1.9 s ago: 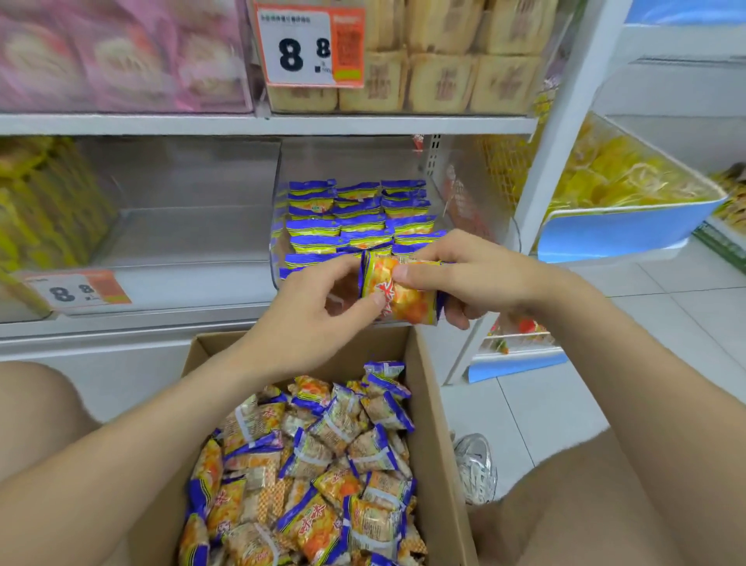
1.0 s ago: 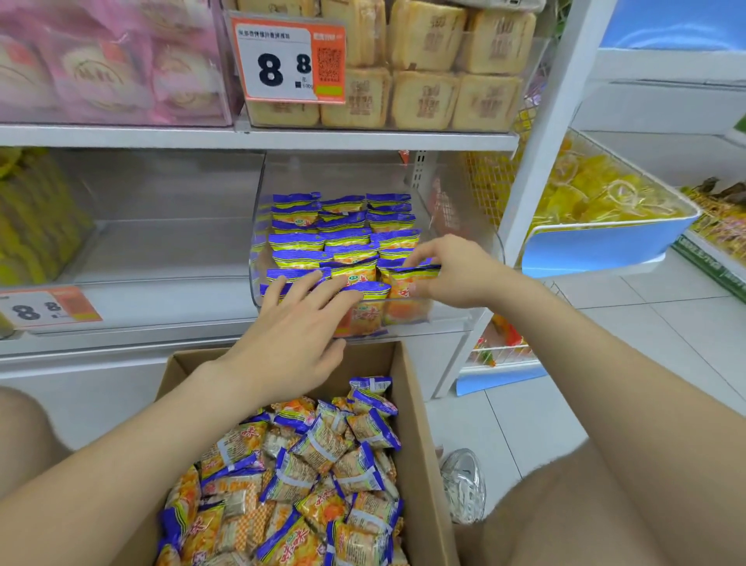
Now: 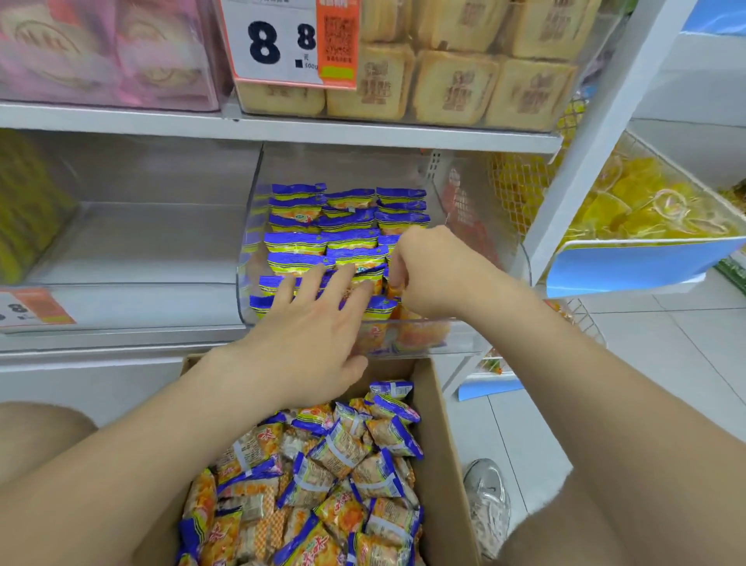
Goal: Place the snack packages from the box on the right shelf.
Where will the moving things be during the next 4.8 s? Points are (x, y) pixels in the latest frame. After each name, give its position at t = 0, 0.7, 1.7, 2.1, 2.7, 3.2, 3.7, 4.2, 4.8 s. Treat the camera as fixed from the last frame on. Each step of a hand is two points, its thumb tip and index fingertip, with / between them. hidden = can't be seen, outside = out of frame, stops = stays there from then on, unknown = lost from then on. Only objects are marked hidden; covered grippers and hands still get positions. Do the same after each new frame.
orange snack packet with blue edges: hidden hidden (349, 499) (343, 460) (356, 341) (448, 211) (430, 186) (451, 219) (426, 215)
left hand: (369, 350)/(370, 277) (332, 348)/(354, 293) (288, 535)/(326, 480) (321, 476)/(324, 436) (346, 339)/(343, 306) (413, 293)/(398, 260) (406, 296)/(394, 260) (415, 218)/(417, 190) (396, 229)/(397, 203)
right hand: (410, 283)/(404, 272) (408, 299)/(437, 250) (355, 518)/(371, 517) (312, 432)/(325, 438) (349, 356)/(358, 324) (453, 220)/(462, 200) (450, 191)/(439, 159) (465, 219)/(469, 196) (438, 198)/(439, 184)

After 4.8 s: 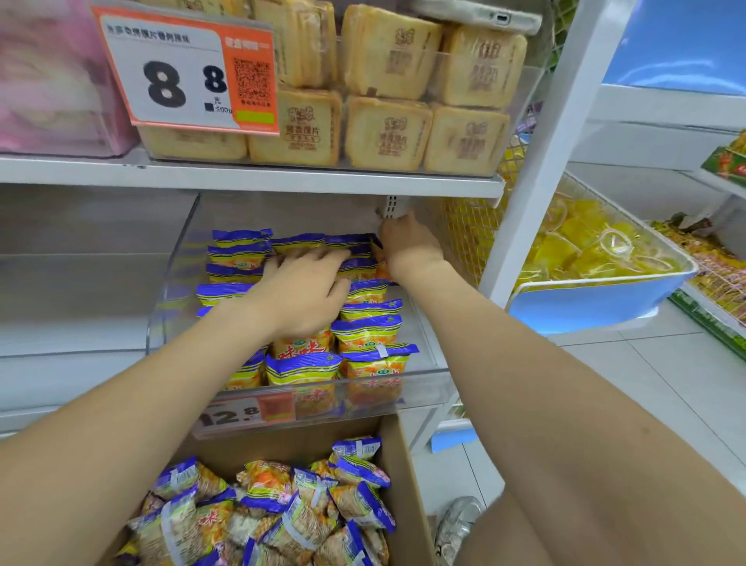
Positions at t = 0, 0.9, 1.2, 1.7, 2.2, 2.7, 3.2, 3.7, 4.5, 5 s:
orange snack packet with blue edges: hidden hidden hidden (319, 495) (346, 492) (369, 418) (403, 285) (391, 277) (395, 271) (395, 271)
left hand: (345, 277)/(347, 249) outside (262, 550)/(307, 490) (306, 557)/(295, 528) (311, 490)/(314, 440) (326, 406)/(321, 371) (350, 346)/(345, 304) (333, 355)/(340, 305) (329, 378)/(316, 371) outside/(314, 533)
right hand: (392, 242)/(393, 227) outside (372, 519)/(356, 491) (342, 499)/(330, 475) outside/(340, 439) (370, 412)/(365, 363) (417, 273)/(412, 253) (412, 262)/(405, 244) (389, 325)/(371, 326) (359, 522)/(356, 511)

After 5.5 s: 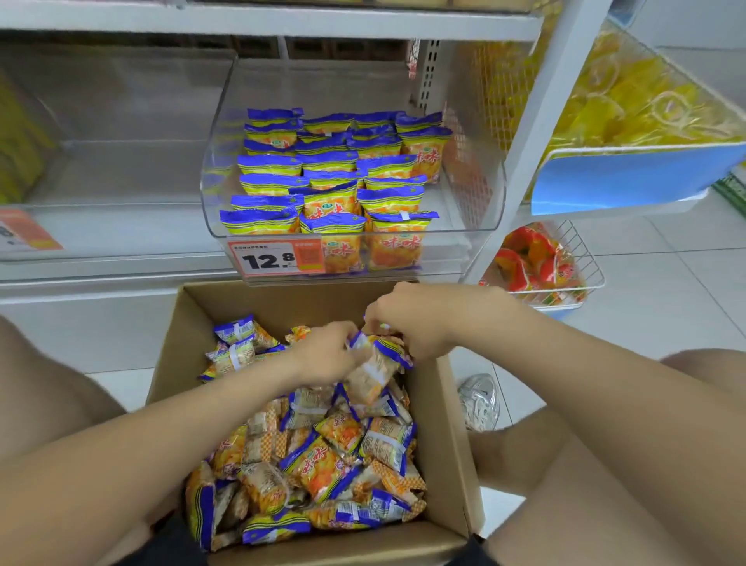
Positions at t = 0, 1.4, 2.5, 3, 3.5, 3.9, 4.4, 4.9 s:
orange snack packet with blue edges: (373, 368) (437, 146) (428, 162) stops
orange snack packet with blue edges: hidden hidden hidden (351, 333) (368, 327) (394, 180) (418, 170) (430, 178)
left hand: (372, 348)/(353, 351) (374, 216)/(380, 197) (323, 385)/(329, 363) (306, 384)/(316, 353) (377, 357)/(379, 287) (385, 247)/(351, 158) (370, 249)/(372, 208) (369, 258)/(378, 202)
right hand: (414, 350)/(381, 328) (447, 139)/(447, 125) (374, 360)/(381, 359) (379, 341)/(376, 340) (361, 329)/(374, 297) (398, 189)/(384, 165) (434, 171)/(422, 152) (454, 164)/(430, 155)

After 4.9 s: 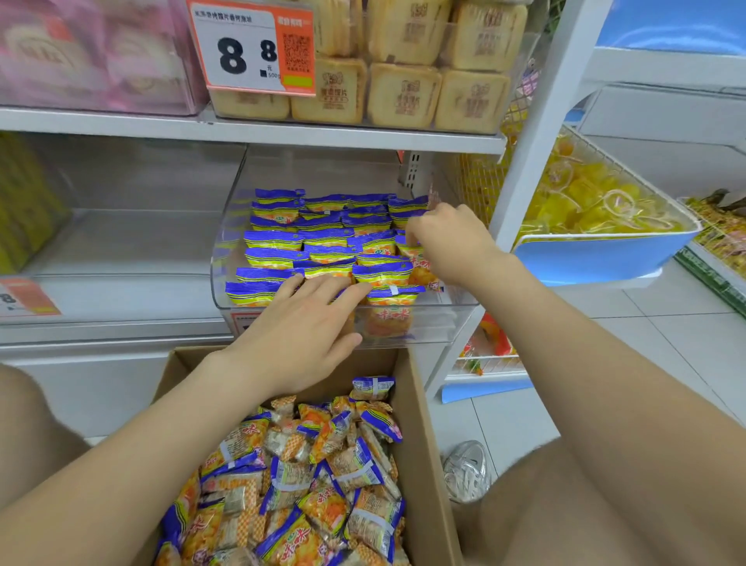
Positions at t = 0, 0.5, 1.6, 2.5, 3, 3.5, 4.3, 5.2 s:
orange snack packet with blue edges: hidden hidden (363, 393) (452, 238) (421, 276) stops
left hand: (362, 330)/(370, 278) (353, 383)/(340, 380) (353, 369)/(355, 394) (368, 297)/(377, 277) (404, 293)/(394, 263) (400, 296)/(391, 262) (281, 474)/(302, 452) (343, 324)/(344, 322)
right hand: (439, 244)/(417, 235) (377, 337)/(362, 343) (369, 432)/(364, 371) (453, 235)/(453, 211) (434, 276)/(434, 255) (432, 270)/(437, 265) (376, 421)/(377, 420) (365, 324)/(362, 309)

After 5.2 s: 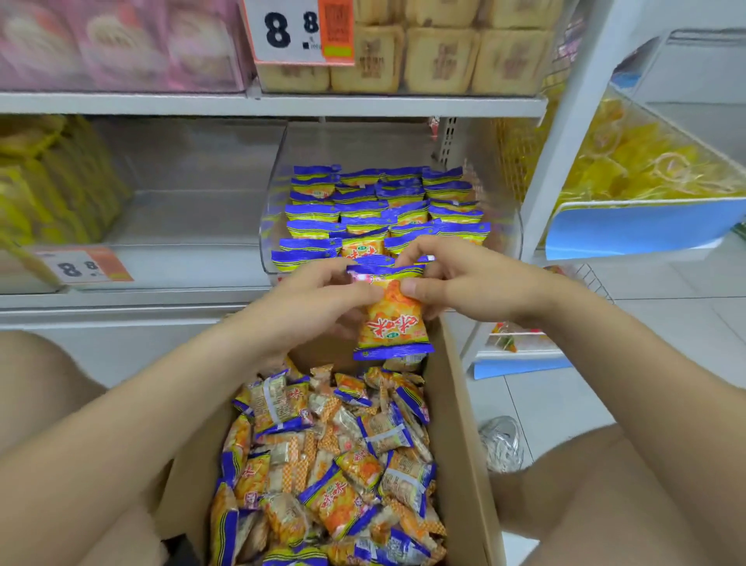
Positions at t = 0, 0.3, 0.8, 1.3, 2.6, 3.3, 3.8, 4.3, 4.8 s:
orange snack packet with blue edges: (390, 310) (397, 229) (487, 209) (460, 254) hidden (459, 255) stops
orange snack packet with blue edges: hidden hidden hidden hidden hidden (336, 382) (376, 314) (423, 236) (496, 216)
left hand: (381, 285)/(381, 285) (375, 232)/(370, 236) (432, 277)/(439, 245) (425, 274)/(421, 267) (376, 295)/(373, 291) (279, 408)/(290, 392) (339, 269)/(350, 299) (394, 227)/(380, 234) (423, 278)/(438, 264)
right hand: (401, 286)/(398, 273) (404, 256)/(410, 230) (496, 212)/(480, 174) (476, 245)/(449, 244) (456, 270)/(438, 262) (362, 395)/(359, 397) (374, 342)/(377, 301) (425, 248)/(432, 220) (490, 230)/(491, 185)

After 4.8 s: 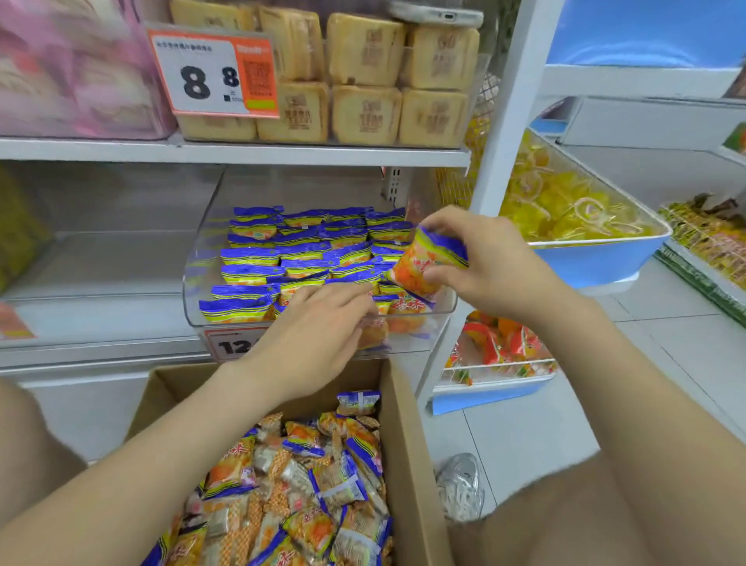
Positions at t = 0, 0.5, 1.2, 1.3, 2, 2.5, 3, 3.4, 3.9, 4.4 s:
orange snack packet with blue edges: (427, 263) (404, 313) (410, 323) (409, 324) (396, 326) stops
orange snack packet with blue edges: hidden hidden hidden hidden hidden hidden hidden (250, 528) (246, 397) (258, 258)
left hand: (361, 324)/(377, 308) (351, 322)/(355, 320) (344, 322)/(362, 315) (346, 321)/(362, 317) (337, 312)/(325, 261) (328, 330)/(316, 269) (198, 527)/(215, 523) outside/(239, 559) (218, 382)/(233, 384) (206, 279)/(208, 277)
right hand: (424, 274)/(423, 231) (421, 298)/(387, 287) (415, 302)/(406, 292) (409, 304)/(403, 287) (397, 252)/(385, 233) (351, 288)/(363, 267) (253, 522)/(259, 512) (265, 521)/(264, 516) (247, 419)/(265, 371) (263, 275)/(293, 256)

